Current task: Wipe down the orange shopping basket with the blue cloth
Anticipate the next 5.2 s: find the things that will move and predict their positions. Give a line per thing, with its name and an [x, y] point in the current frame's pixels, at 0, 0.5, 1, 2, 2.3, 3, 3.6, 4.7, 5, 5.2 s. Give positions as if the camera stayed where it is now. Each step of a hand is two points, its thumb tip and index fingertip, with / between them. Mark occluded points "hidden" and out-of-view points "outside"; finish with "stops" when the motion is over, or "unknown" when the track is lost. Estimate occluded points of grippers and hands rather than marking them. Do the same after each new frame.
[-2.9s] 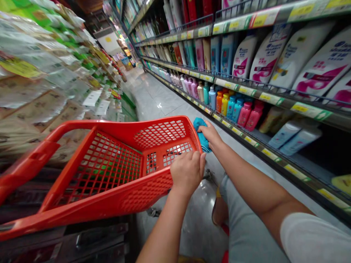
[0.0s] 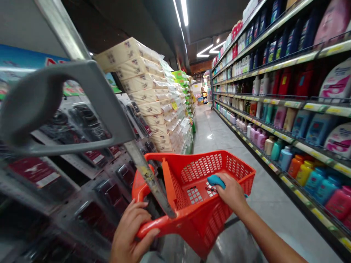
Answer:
orange shopping basket cart: [192, 191] [193, 195] [196, 188] [194, 173] [201, 172] [212, 177] [211, 177] [230, 170] [230, 168] [230, 166]
blue cloth: [217, 181] [213, 190] [211, 187] [206, 184] [217, 184] [242, 165] [255, 168] [294, 172] [250, 174] [229, 181]
right hand: [216, 187]/[210, 179] [219, 196]/[211, 185] [218, 188]/[211, 177] [216, 182]/[208, 177] [223, 185]/[216, 182] [242, 168]/[237, 168] [258, 175]/[249, 171] [283, 174]/[277, 166] [246, 181]/[238, 173] [235, 188]/[226, 180]

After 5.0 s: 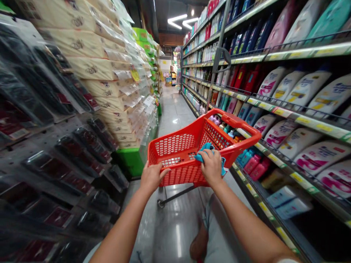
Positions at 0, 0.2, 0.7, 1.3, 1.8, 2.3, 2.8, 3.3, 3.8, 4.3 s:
orange shopping basket cart: [192, 150] [192, 148] [183, 157] [171, 161] [167, 164] [160, 166] [159, 160] [165, 162] [164, 168] [165, 168]
blue cloth: [207, 153] [190, 161] [205, 160] [197, 165] [191, 174] [184, 184] [176, 207] [170, 192] [184, 205] [194, 201]
left hand: [170, 168]/[164, 170] [173, 178]/[173, 174] [181, 193]/[182, 189] [174, 212]/[178, 205] [168, 220]/[171, 209] [170, 198]/[171, 194] [165, 194]/[172, 188] [168, 213]/[169, 202] [161, 212]/[162, 208] [146, 184]/[134, 170]
right hand: [204, 159]/[198, 153] [194, 167]/[187, 161] [206, 161]/[206, 155] [199, 161]/[200, 157] unknown

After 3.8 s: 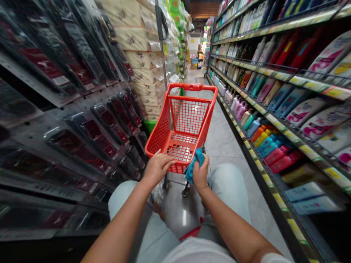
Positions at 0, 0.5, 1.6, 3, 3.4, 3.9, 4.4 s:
orange shopping basket cart: [181, 131] [182, 132] [185, 140] [173, 139] [172, 140] [169, 144] [168, 143]
blue cloth: [194, 165] [204, 159] [194, 161] [169, 159] [170, 166] [176, 178] [178, 186]
left hand: [176, 162]/[176, 161] [166, 141]/[157, 130] [166, 136]/[159, 121] [155, 130]/[146, 117] [155, 128]/[146, 118] [154, 128]/[143, 118] [152, 130]/[143, 119]
right hand: [198, 163]/[198, 156] [204, 165]/[201, 158] [187, 159]/[185, 157] [167, 163]/[166, 160] [169, 171]/[168, 168] [180, 180]/[176, 177] [175, 178]/[174, 177]

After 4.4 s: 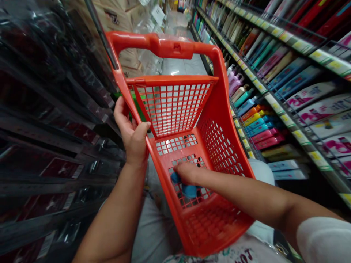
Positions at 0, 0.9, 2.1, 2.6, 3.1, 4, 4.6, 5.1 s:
orange shopping basket cart: [184, 146] [185, 136] [186, 133] [187, 132] [184, 134] [195, 143] [186, 148] [191, 150]
blue cloth: [186, 187] [181, 135] [183, 122] [144, 77] [126, 77] [187, 228] [197, 222] [159, 118]
left hand: [149, 122]/[126, 98] [149, 117]/[125, 93] [147, 114]/[124, 91] [149, 113]/[125, 91] [152, 116]/[128, 93] [155, 120]/[138, 101] [156, 131]/[141, 105] [157, 132]/[143, 112]
right hand: [181, 179]/[177, 175] [183, 132]/[183, 128] [188, 117]/[189, 111] [147, 87]/[137, 76] [138, 88]/[121, 70] [199, 251]/outside [209, 230]/[189, 238] [154, 117]/[153, 111]

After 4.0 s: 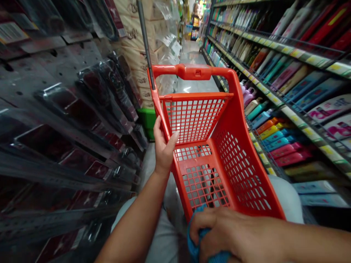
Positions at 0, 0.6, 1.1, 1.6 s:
orange shopping basket cart: [208, 153] [200, 157] [205, 160] [201, 142]
blue cloth: [202, 237] [211, 235] [175, 130] hidden
left hand: [174, 132]/[160, 116] [174, 141]/[163, 119] [174, 142]/[164, 124] [167, 128]/[155, 114]
right hand: outside [225, 245]/[204, 251] [171, 129]/[171, 124] unknown

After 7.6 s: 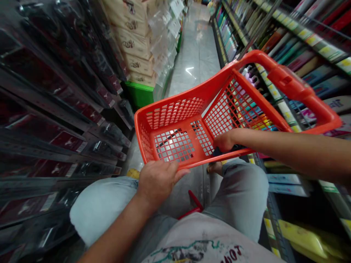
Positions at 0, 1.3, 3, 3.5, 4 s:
orange shopping basket cart: [208, 121] [200, 141] [207, 142] [212, 142] [226, 135]
blue cloth: [219, 151] hidden hidden [264, 183] [251, 168]
left hand: [187, 171]/[172, 173] [218, 203]/[198, 192] [222, 202]/[204, 195] [211, 181]/[192, 166] [258, 213]/[230, 174]

